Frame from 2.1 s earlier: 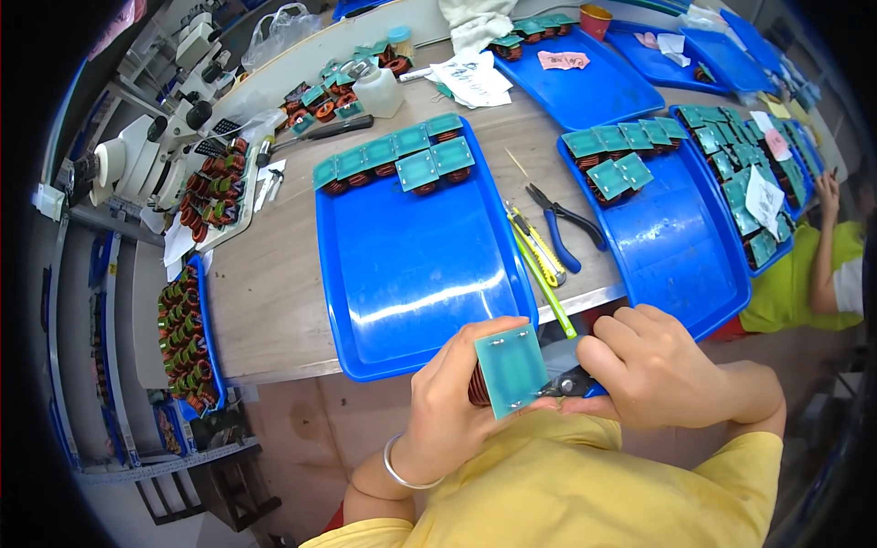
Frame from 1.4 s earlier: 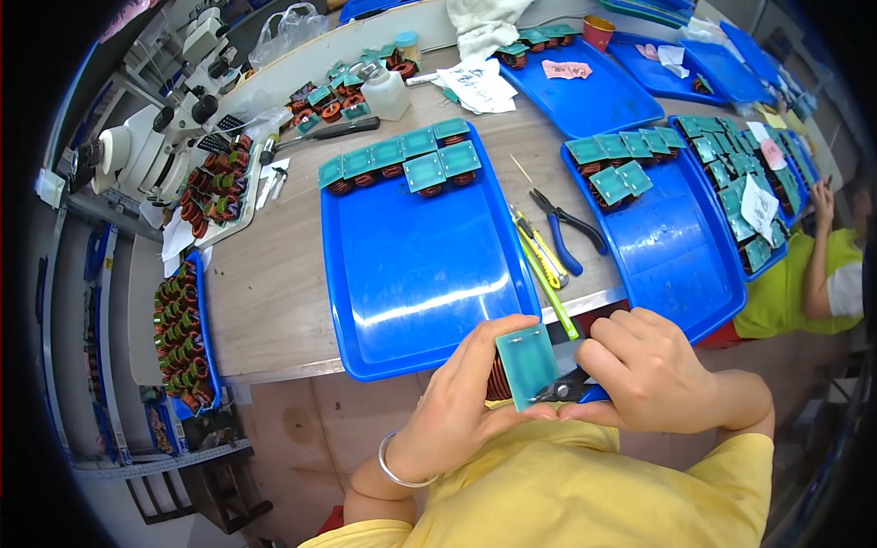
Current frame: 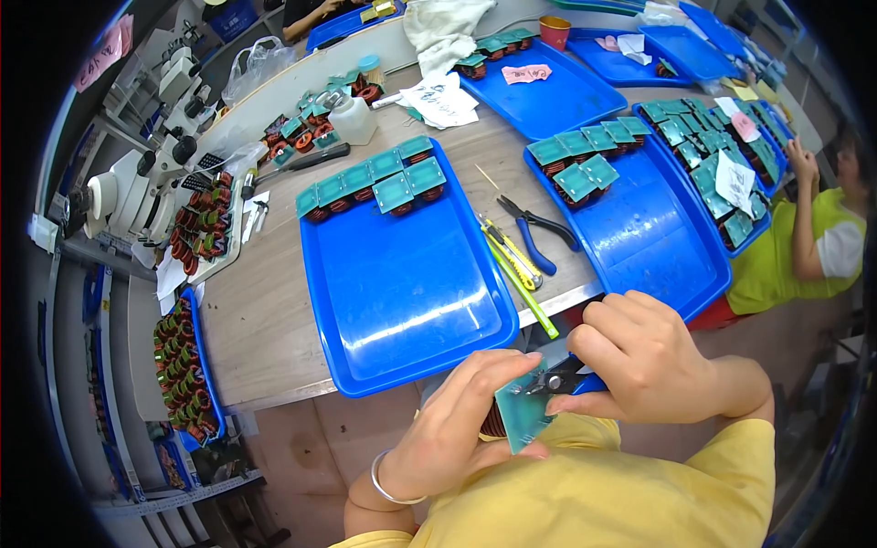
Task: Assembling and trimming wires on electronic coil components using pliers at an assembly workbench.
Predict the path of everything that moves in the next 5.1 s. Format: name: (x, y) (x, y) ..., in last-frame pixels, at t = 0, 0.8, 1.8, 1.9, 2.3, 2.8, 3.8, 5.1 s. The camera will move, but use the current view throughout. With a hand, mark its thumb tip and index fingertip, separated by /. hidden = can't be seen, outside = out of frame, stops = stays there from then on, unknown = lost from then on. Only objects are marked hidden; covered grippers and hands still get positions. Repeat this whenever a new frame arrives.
copper coil with green square board: (521, 408) (525, 402) (485, 371) (510, 385) (654, 179) (622, 168) stops
copper coil with green square board: (393, 195) (393, 195) (393, 195) (393, 195) (393, 195) (394, 196) (534, 330) (516, 333)
small blue-handled wire cutters: (569, 379) (564, 374) (587, 339) (567, 366) (682, 177) (649, 168) (613, 295) (607, 285)
left hand: (548, 451)/(536, 357) (555, 441)/(538, 348) (414, 368)/(517, 344) (478, 386)/(529, 348) (431, 279)/(409, 241) (412, 208)/(380, 194) (530, 385)/(501, 307) (528, 378)/(510, 316)
right hand: (549, 409)/(597, 353) (551, 402)/(592, 353) (541, 389)/(560, 344) (537, 420)/(548, 367) (657, 204)/(666, 171) (639, 185)/(643, 166) (562, 365)/(553, 288) (576, 340)/(574, 282)

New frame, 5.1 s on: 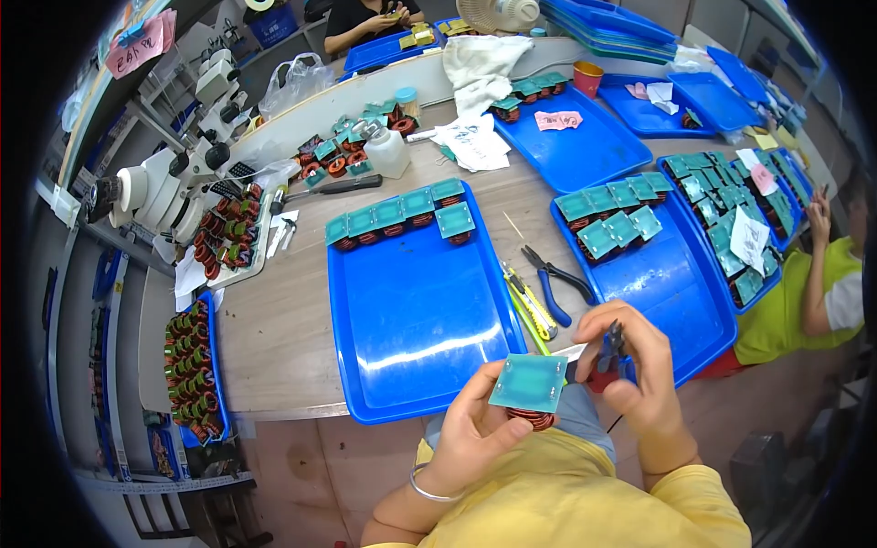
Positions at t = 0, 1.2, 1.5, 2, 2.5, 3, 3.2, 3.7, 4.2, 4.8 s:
copper coil with green square board: (529, 388) (458, 386) (444, 400) (478, 415) (483, 405) (488, 394) (485, 389) (479, 394) (467, 388) (467, 391)
small blue-handled wire cutters: (615, 349) (529, 284) (589, 352) (602, 446) (597, 446) (604, 434) (596, 439) (600, 424) (592, 433) (596, 426)
yellow utility knife: (530, 304) (524, 292) (559, 373) (567, 451) (564, 438) (568, 431) (564, 428) (579, 440) (566, 436) (574, 441)
left hand: (535, 425)/(524, 368) (482, 398)/(464, 350) (509, 424)/(463, 363) (542, 453)/(494, 374) (534, 434)/(494, 372) (543, 432)/(503, 373) (536, 423)/(497, 375) (533, 433)/(492, 379) (530, 423)/(483, 378) (531, 427)/(483, 380)
right hand: (582, 397)/(585, 344) (530, 301)/(538, 278) (566, 371)/(558, 339) (580, 475)/(545, 436) (575, 455)/(536, 422) (582, 462)/(543, 420) (575, 453)/(544, 411) (578, 459)/(539, 419) (563, 453)/(524, 408) (568, 454)/(528, 407)

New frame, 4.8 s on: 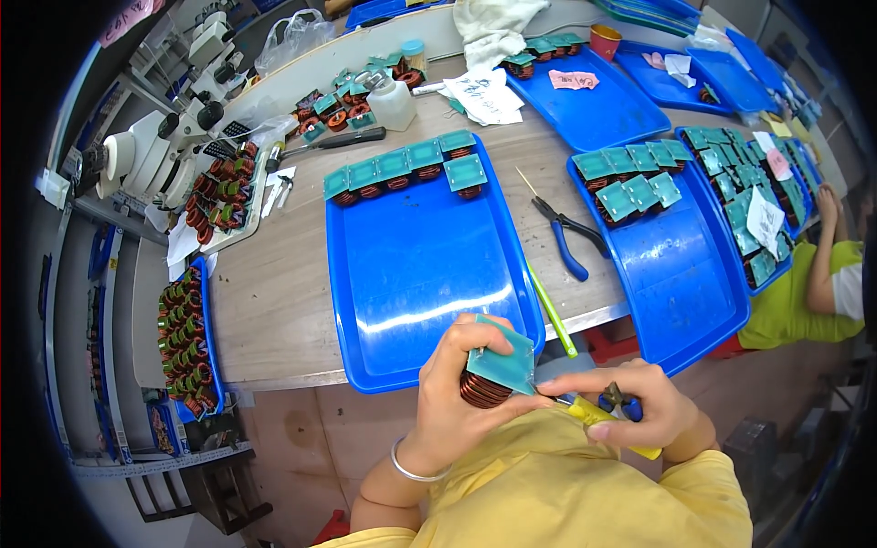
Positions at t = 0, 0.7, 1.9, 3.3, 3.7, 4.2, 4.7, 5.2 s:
copper coil with green square board: (497, 363) (499, 354) (512, 348) (443, 369) (276, 379) (178, 416) hidden hidden
small blue-handled wire cutters: (622, 403) (620, 398) (643, 368) (600, 287) (573, 241) (577, 253) (576, 278) (610, 335)
yellow utility knife: (600, 419) (599, 413) (617, 388) (583, 285) (532, 231) stops
left hand: (551, 401)/(500, 348) (543, 392)/(499, 340) (567, 390)/(511, 331) (457, 429)/(442, 322) (264, 384)/(263, 354) (185, 413)/(166, 415) (178, 363)/(159, 370) (354, 211)/(328, 177)
right hand: (590, 433)/(550, 380) (591, 421)/(552, 364) (607, 391)/(584, 329) (579, 295)/(572, 235) (562, 249)/(560, 205) (567, 261)/(560, 226) (558, 283)/(551, 249) (602, 344)/(591, 320)

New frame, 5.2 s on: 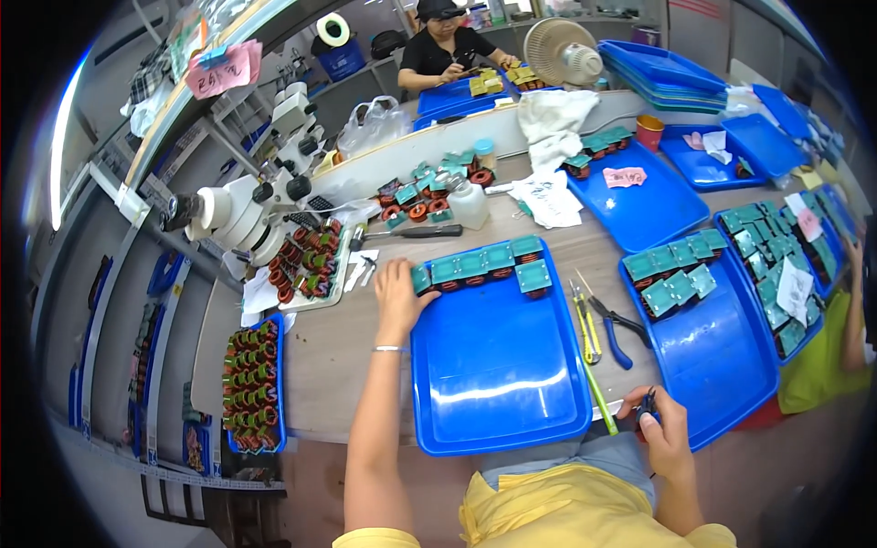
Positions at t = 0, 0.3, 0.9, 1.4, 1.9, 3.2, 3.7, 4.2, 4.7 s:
copper coil with green square board: (422, 278) (436, 333) (577, 420) (583, 434) (581, 439) (553, 448) (560, 444) (534, 449) (510, 455)
small blue-handled wire cutters: (647, 412) (647, 400) (649, 403) (638, 408) (644, 413) (624, 452) (634, 438) (626, 440) (610, 450)
left hand: (435, 296)/(414, 263) (451, 348)/(419, 304) (564, 457)/(545, 394) (553, 439)/(575, 410) (552, 439)/(574, 409) (491, 452)/(583, 430) (517, 455)/(586, 423) (486, 429)/(566, 446) (501, 475)/(500, 485)
right hand: (640, 420)/(632, 400) (625, 416)/(620, 393) (598, 447)/(602, 375) (604, 447)/(591, 400) (590, 464)/(601, 405) (576, 473)/(586, 435) (591, 458)/(599, 422) (596, 458)/(597, 425) (586, 468)/(589, 438)

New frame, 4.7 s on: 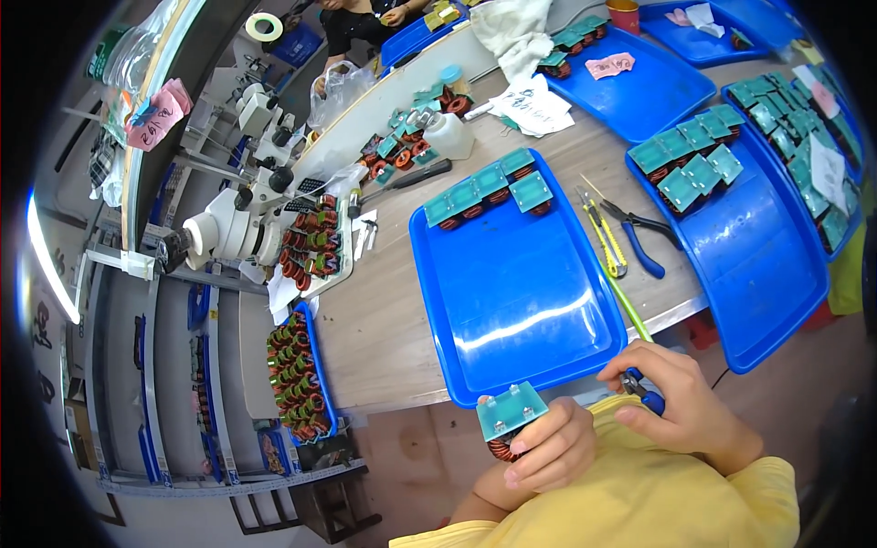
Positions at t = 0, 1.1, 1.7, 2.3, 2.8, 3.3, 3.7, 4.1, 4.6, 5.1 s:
copper coil with green square board: (511, 416) (602, 367) (590, 372) (587, 353) (600, 331) (608, 307) (447, 227) (409, 172) (411, 148) (351, 92)
small blue-handled wire cutters: (640, 390) (646, 367) (659, 375) (650, 363) (656, 359) (666, 358) (676, 291) (673, 273) (690, 293) (668, 318)
left hand: (507, 439)/(509, 449) (530, 403)/(587, 351) (547, 396)/(602, 362) (541, 389)/(598, 358) (561, 372)/(584, 328) (565, 364)/(607, 334) (445, 239)/(482, 201) (410, 195)/(449, 158) (410, 176)/(445, 146) (343, 93)/(348, 92)
right hand: (614, 415)/(615, 378) (592, 412)/(596, 348) (608, 404)/(608, 367) (605, 387)/(604, 354) (608, 392)/(618, 355) (609, 387)/(632, 352) (650, 300)/(654, 278) (660, 277)/(658, 265) (684, 301)/(676, 268) (657, 319)/(658, 293)

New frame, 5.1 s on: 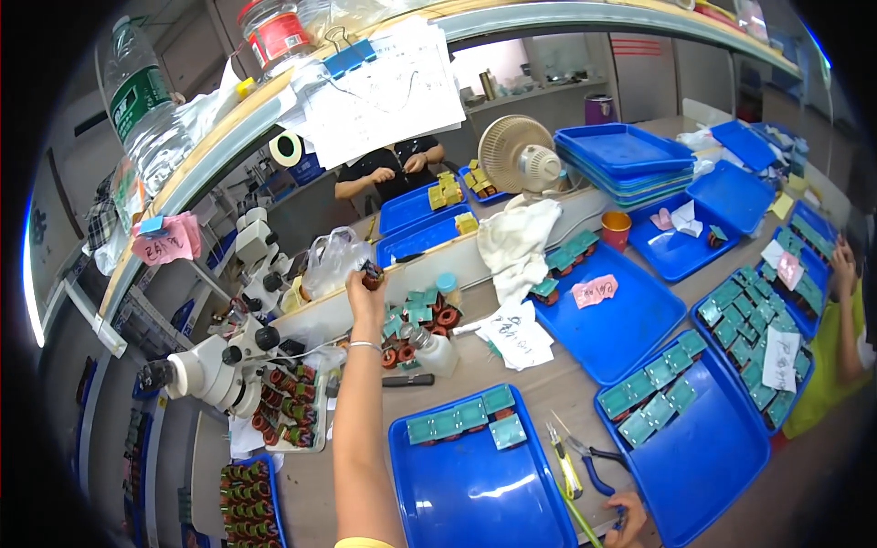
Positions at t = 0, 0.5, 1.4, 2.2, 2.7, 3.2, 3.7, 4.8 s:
copper coil with green square board: (371, 275) (389, 258) (390, 257) (389, 257) (385, 162) stops
copper coil with green square board: (507, 433) (507, 433) (507, 433) (507, 433) (507, 433) (507, 433) (519, 417) outside
small blue-handled wire cutters: (619, 518) (624, 517) (623, 520) (620, 520) (615, 514) (611, 512) (631, 502) outside
left hand: (362, 268)/(366, 266) (401, 261)/(378, 250) (401, 261)/(380, 254) (400, 264)/(377, 260) outside outside (524, 434)/(512, 406) outside/(536, 532)
right hand: (610, 521)/(614, 499) (597, 534)/(615, 504) (597, 528)/(614, 507) (599, 528)/(612, 509) (598, 527)/(612, 499) (595, 521)/(611, 495) (633, 516)/(619, 489) outside/(581, 544)

